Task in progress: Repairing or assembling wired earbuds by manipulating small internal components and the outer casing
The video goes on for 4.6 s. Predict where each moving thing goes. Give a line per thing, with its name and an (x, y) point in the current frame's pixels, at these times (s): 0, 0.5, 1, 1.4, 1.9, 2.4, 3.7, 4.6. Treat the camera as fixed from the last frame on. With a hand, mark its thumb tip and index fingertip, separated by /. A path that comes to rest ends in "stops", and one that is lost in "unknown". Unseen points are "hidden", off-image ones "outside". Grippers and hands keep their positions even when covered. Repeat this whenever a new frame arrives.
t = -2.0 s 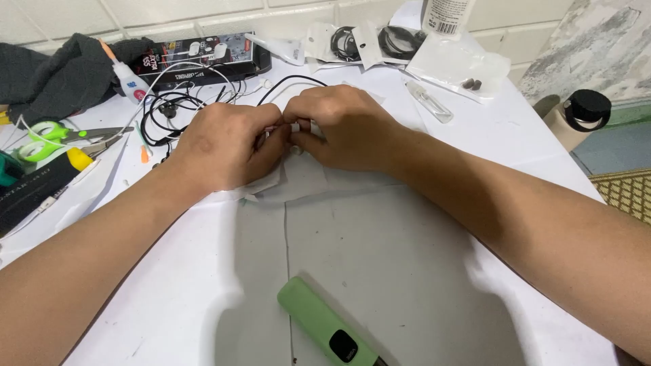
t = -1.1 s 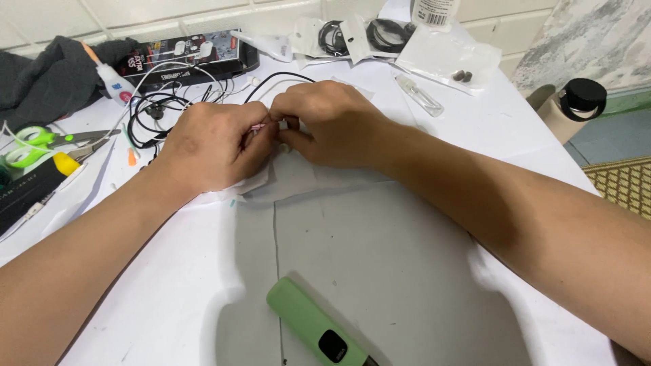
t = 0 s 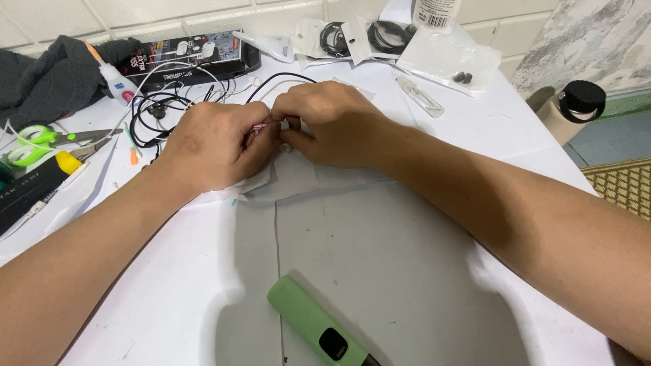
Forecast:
small white and pink wired earbud: (274, 125) (274, 125) (271, 125) (274, 125) (275, 124) (272, 123) (272, 120) (261, 114)
left hand: (268, 127)/(260, 138) (268, 127)/(261, 137) (268, 127)/(259, 140) (266, 127)/(247, 142) (264, 128)/(241, 144) (268, 129)/(261, 137) (264, 118)/(258, 132) (256, 122)/(258, 128)
right hand: (281, 130)/(285, 126) (282, 131)/(286, 127) (281, 130)/(289, 127) (288, 132)/(291, 132) (283, 131)/(288, 129) (278, 129)/(283, 122) (277, 124)/(268, 113) (266, 119)/(253, 110)

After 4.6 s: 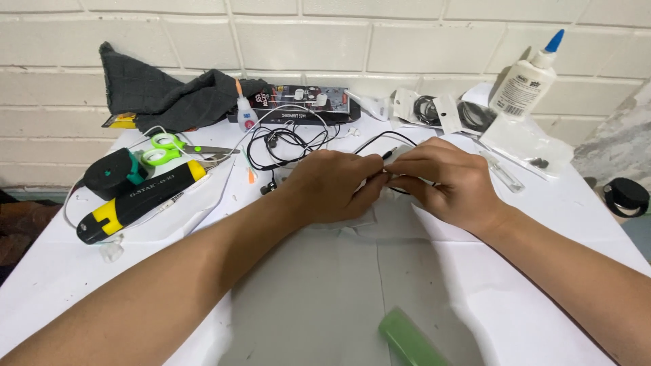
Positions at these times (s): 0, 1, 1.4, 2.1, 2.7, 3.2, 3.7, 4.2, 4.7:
right hand: (390, 176)/(387, 169) (394, 183)/(392, 160) (403, 167)/(398, 151) (401, 173)/(393, 157) (399, 171)/(394, 155) (399, 171)/(395, 155) (399, 172)/(396, 156) (398, 173)/(392, 158) (395, 174)/(390, 158)

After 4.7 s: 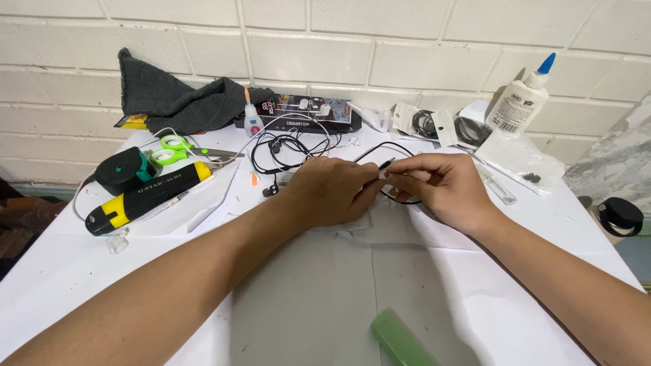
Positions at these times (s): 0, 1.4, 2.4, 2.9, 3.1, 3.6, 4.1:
right hand: (392, 182)/(388, 167) (388, 187)/(382, 176) (387, 188)/(381, 182) stops

